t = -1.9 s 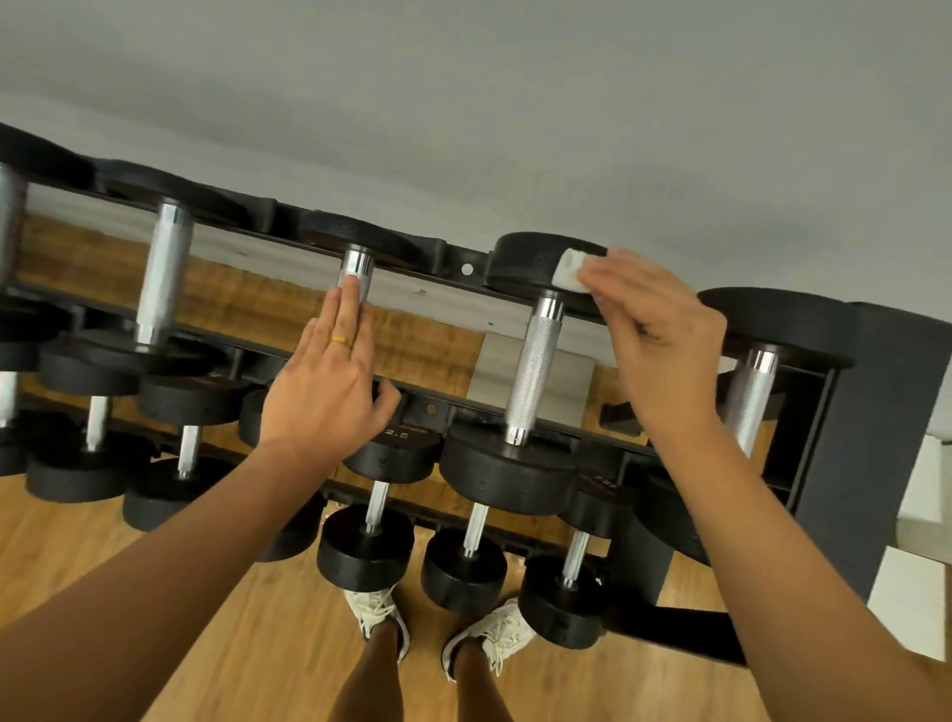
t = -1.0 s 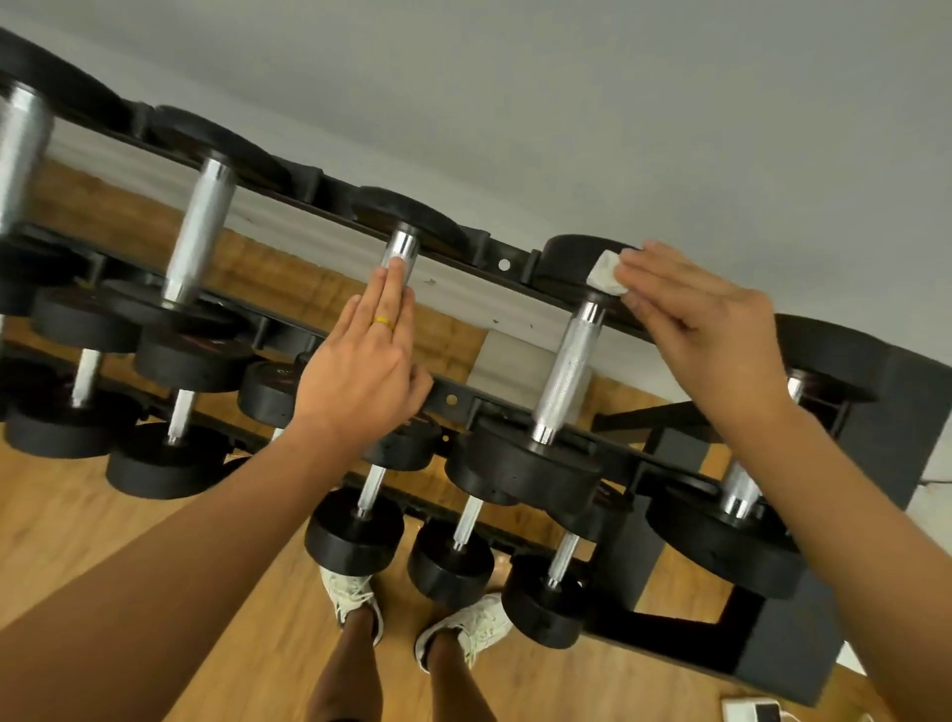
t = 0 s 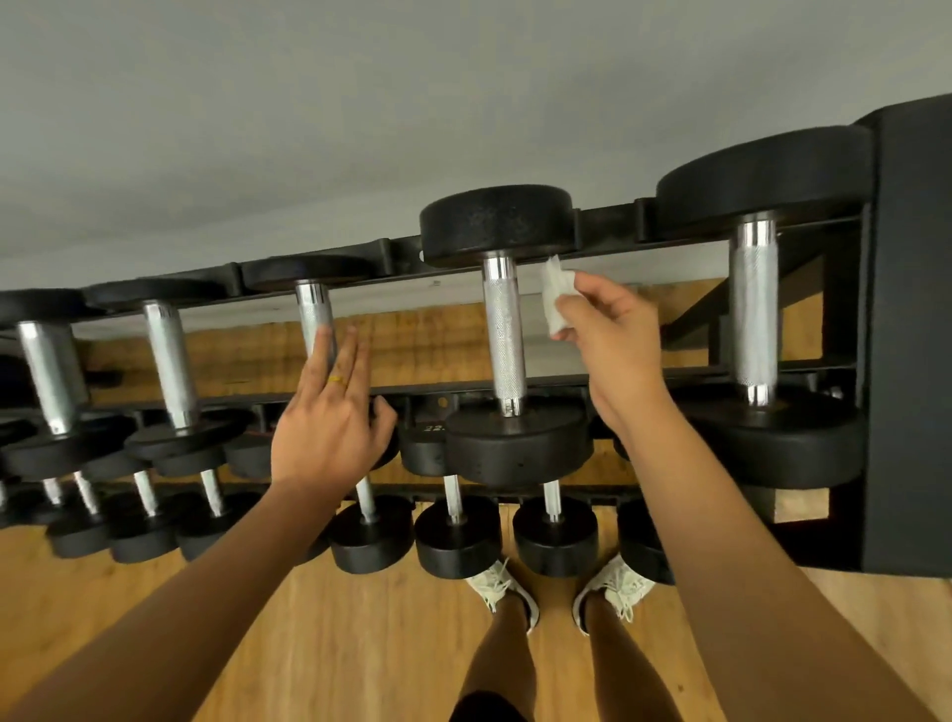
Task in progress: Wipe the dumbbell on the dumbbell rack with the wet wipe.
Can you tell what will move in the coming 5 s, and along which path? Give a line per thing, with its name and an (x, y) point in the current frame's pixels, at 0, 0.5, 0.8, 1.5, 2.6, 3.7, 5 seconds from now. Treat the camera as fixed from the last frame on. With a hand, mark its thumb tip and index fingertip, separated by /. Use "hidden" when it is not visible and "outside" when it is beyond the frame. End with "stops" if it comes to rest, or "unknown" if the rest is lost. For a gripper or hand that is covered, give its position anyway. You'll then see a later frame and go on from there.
white wet wipe: (556, 293) (526, 287) (528, 315) (527, 294) (531, 388) (520, 311) (528, 376)
right hand: (554, 302)/(552, 276) (527, 279)/(523, 260) (525, 306)/(520, 291) (524, 299)/(518, 282) (527, 382)/(524, 369) (518, 295)/(517, 279) (527, 362)/(528, 341)

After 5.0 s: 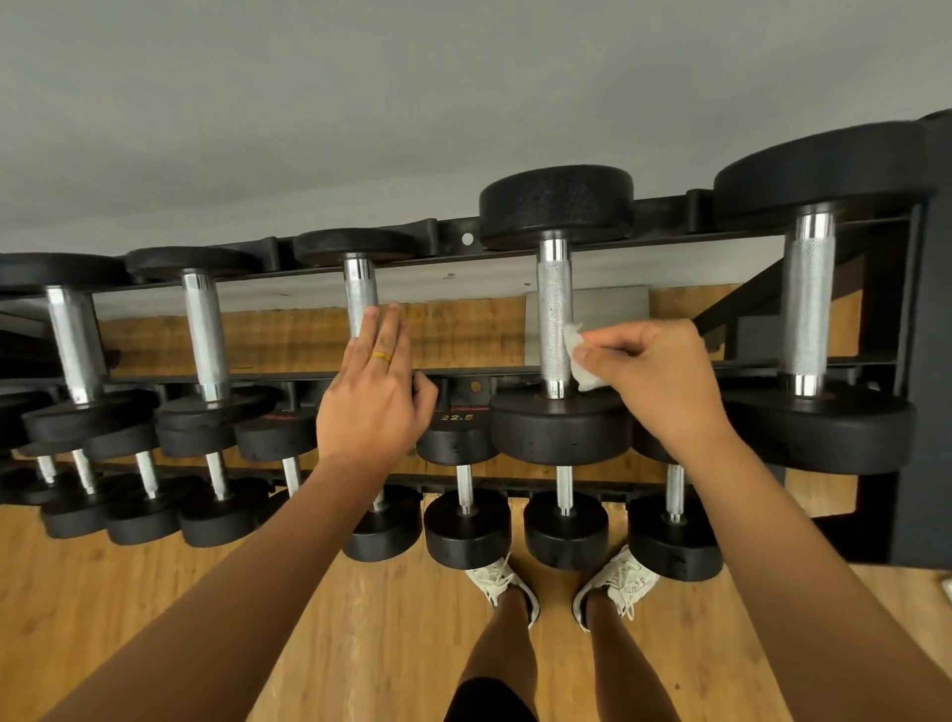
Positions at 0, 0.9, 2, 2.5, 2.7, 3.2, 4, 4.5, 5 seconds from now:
white wet wipe: (580, 359) (574, 320) (570, 326) (563, 327) (566, 344) (560, 296) (579, 331) (563, 373) (550, 381)
left hand: (416, 372)/(396, 324) (415, 370)/(398, 325) (422, 399)/(417, 343) (410, 406)/(409, 369) stops
right hand: (581, 344)/(581, 324) (573, 305)/(574, 287) (569, 306)/(573, 292) (567, 324)/(573, 309) (563, 325)/(569, 310) (559, 274)/(566, 259) (559, 325)/(556, 317) (560, 358)/(556, 358) (552, 366)/(551, 362)

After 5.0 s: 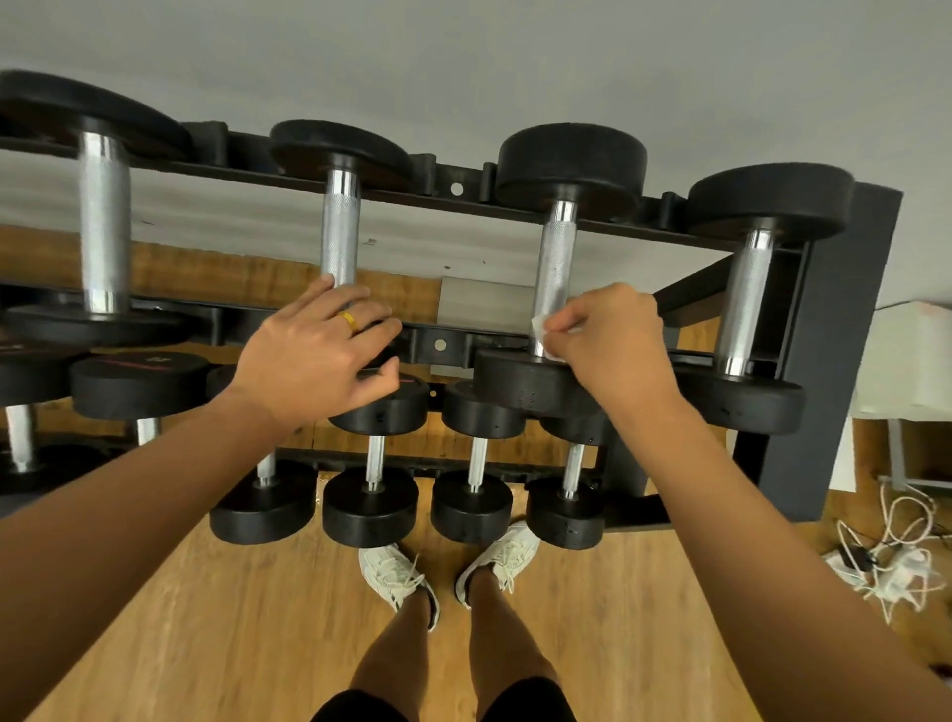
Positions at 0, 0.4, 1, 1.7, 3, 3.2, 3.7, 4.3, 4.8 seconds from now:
white wet wipe: (544, 336) (530, 226) (535, 274) (538, 324) (526, 265) (524, 256) (528, 249) (532, 240) (519, 331)
right hand: (551, 322)/(547, 318) (580, 269)/(536, 228) (595, 297)/(539, 287) (601, 299)/(530, 305) (598, 332)/(515, 322) (605, 288)/(520, 258) (598, 339)/(517, 340) (618, 281)/(519, 256) (561, 331)/(518, 319)

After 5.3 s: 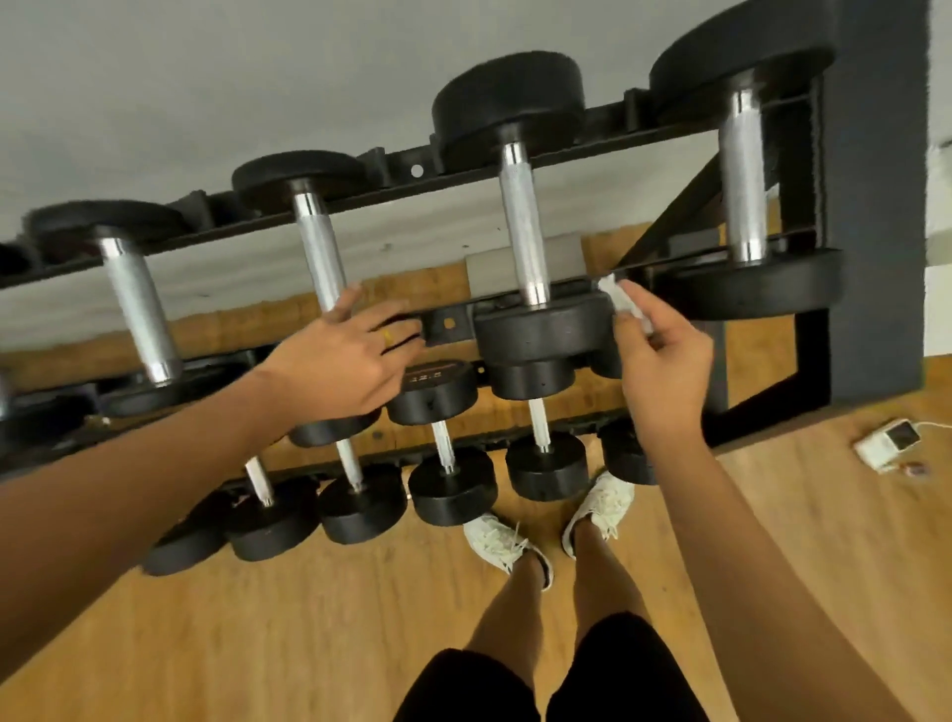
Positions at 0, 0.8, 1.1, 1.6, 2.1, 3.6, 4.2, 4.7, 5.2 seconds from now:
white wet wipe: (620, 299) (621, 322) (621, 325) (611, 309) (621, 308) (542, 321) (493, 331) (484, 348) (477, 365)
right hand: (623, 315)/(626, 284) (635, 320)/(625, 298) (625, 321)/(624, 299) (622, 318)/(624, 294) (626, 323)/(626, 300) (564, 327)/(549, 310) (500, 323)/(483, 327) (472, 350)/(461, 357) (462, 362)/(452, 365)

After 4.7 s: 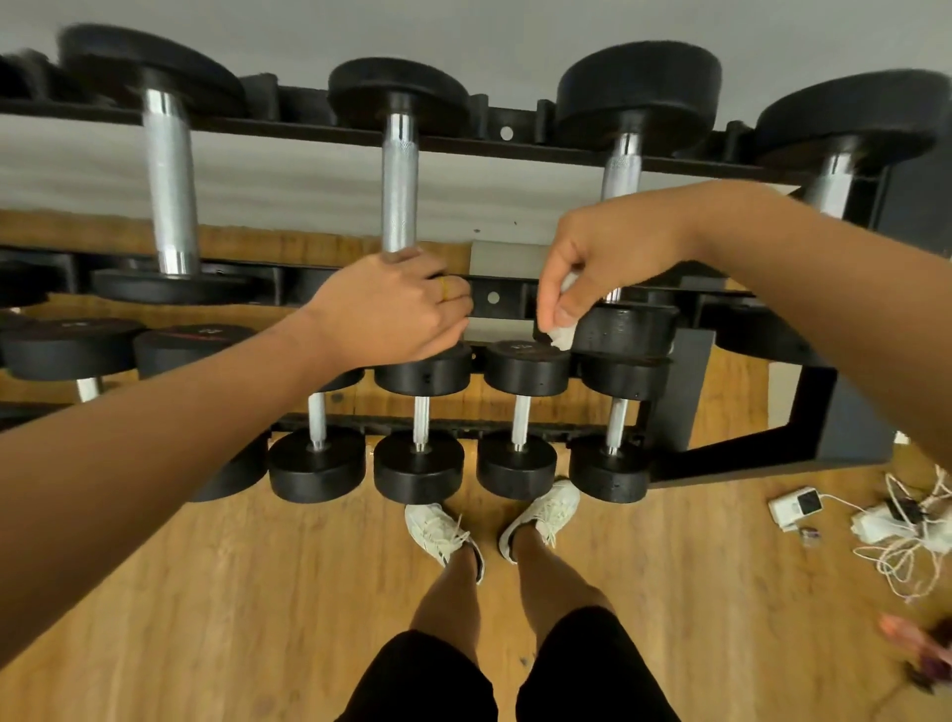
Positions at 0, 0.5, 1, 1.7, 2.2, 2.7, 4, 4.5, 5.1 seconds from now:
white wet wipe: (562, 327) (546, 343) (560, 348) (678, 332) (673, 327) (680, 308) outside (924, 161) (927, 164)
left hand: (469, 309)/(461, 299) (469, 311)/(463, 298) (468, 310)/(468, 296) (513, 326)/(511, 299) (628, 374)/(615, 295) (646, 342)/(614, 270) (697, 315)/(649, 270) (699, 311)/(680, 285) (719, 317)/(697, 290)
right hand: (550, 326)/(534, 331) (531, 337)/(518, 337) (557, 332)/(536, 331) (691, 347)/(687, 327) (685, 332)/(674, 325) (688, 318)/(677, 315) outside (936, 121)/(951, 110) (933, 137)/(941, 127)

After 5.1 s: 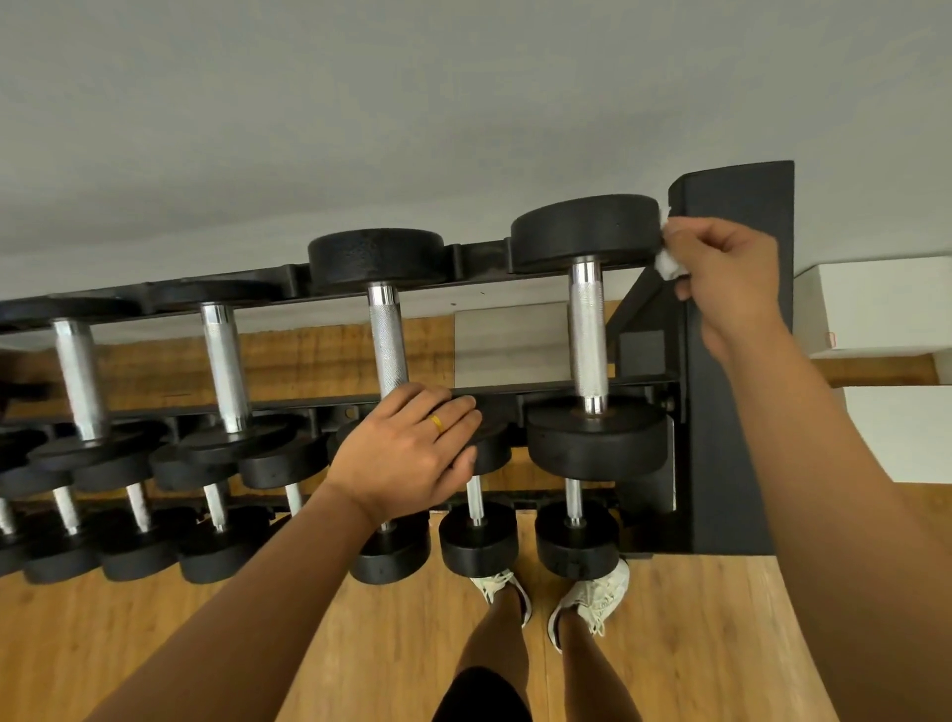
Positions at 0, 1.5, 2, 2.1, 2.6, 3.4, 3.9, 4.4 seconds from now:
white wet wipe: (668, 260) (626, 193) (549, 210) (561, 209) (507, 234) (507, 269) (526, 259) (570, 222)
right hand: (669, 233)/(663, 228) (634, 203)/(632, 195) (562, 204)/(548, 193) (572, 202)/(558, 192) (510, 216)/(502, 219) (502, 255)/(491, 260) (533, 249)/(513, 241) (604, 297)/(597, 216)

